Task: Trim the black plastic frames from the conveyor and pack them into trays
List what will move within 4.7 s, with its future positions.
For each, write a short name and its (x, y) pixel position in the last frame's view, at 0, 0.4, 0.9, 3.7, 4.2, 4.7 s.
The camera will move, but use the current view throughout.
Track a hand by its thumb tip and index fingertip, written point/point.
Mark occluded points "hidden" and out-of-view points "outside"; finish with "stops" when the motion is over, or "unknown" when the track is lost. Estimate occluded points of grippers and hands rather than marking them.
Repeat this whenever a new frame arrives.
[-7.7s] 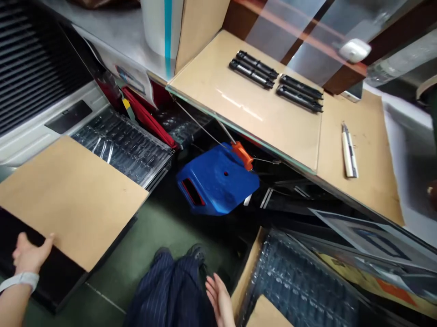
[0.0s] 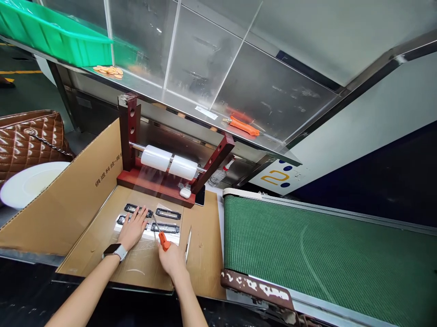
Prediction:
orange-handled cutting tool: (163, 239) (172, 249) (185, 237) hidden hidden hidden
black plastic frame: (125, 221) (125, 221) (125, 221) (132, 222) (121, 249) (103, 297)
left hand: (145, 220)/(147, 209) (145, 220)/(148, 209) (157, 223)/(161, 212) (59, 321)/(81, 314) (101, 264)/(108, 257) (81, 305)/(93, 284)
right hand: (160, 243)/(162, 248) (169, 254)/(169, 259) (180, 238)/(180, 245) (137, 231)/(136, 213) (125, 258)/(126, 235) (103, 320)/(109, 282)

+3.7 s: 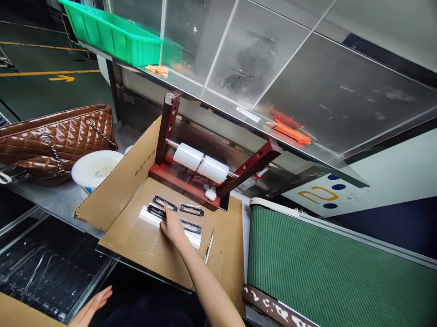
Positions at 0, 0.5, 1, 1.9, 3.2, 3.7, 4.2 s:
black plastic frame: (158, 213) (147, 236) (132, 276) (72, 318) hidden hidden hidden
left hand: (98, 285)/(113, 284) (133, 246)/(138, 241) (118, 279)/(127, 262) outside/(52, 315) (68, 291)/(72, 291) (73, 289)/(78, 289) (73, 293)/(81, 291)
right hand: (162, 223)/(163, 205) (152, 246)/(154, 225) (134, 298)/(140, 265) (77, 315)/(77, 303) (95, 265)/(94, 274) (99, 266)/(96, 269) (96, 269)/(93, 272)

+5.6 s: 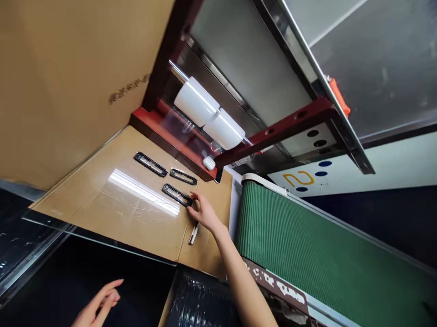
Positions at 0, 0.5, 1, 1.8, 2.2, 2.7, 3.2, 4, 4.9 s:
black plastic frame: (178, 194) (163, 253) (180, 295) (172, 314) (182, 317) (190, 310) (184, 314) (186, 290) hidden
right hand: (190, 209)/(189, 193) (174, 288)/(181, 267) (198, 278)/(201, 266) (196, 316)/(195, 296) outside outside/(189, 318) (182, 325)/outside (182, 305)/(187, 303) (176, 319)/(175, 310)

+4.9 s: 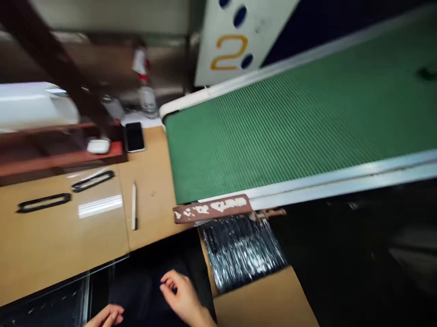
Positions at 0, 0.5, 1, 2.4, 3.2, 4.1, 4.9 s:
black plastic frame: (44, 203) (14, 206) (23, 200) (15, 302) outside outside outside
black plastic frame: (93, 181) (93, 183) (93, 181) (76, 275) (64, 280) stops
right hand: (166, 282)/(162, 277) (96, 191)/(84, 180) (97, 181)/(88, 174) (96, 276)/(85, 266) (34, 300)/(22, 284) (27, 308)/(16, 291) outside

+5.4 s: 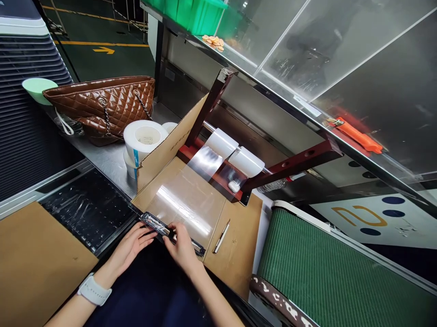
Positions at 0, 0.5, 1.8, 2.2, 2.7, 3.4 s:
black plastic frame: (195, 246) (195, 246) (196, 248) (202, 254) (202, 253) (193, 253)
left hand: (146, 227)/(148, 221) (153, 221)/(153, 219) (180, 244)/(182, 240) (185, 245)/(186, 243) (183, 244)/(178, 243) (178, 246)/(175, 239)
right hand: (167, 237)/(167, 229) (166, 233)/(167, 222) (197, 256)/(200, 240) (202, 262)/(204, 246) (203, 261)/(204, 247) (194, 262)/(195, 249)

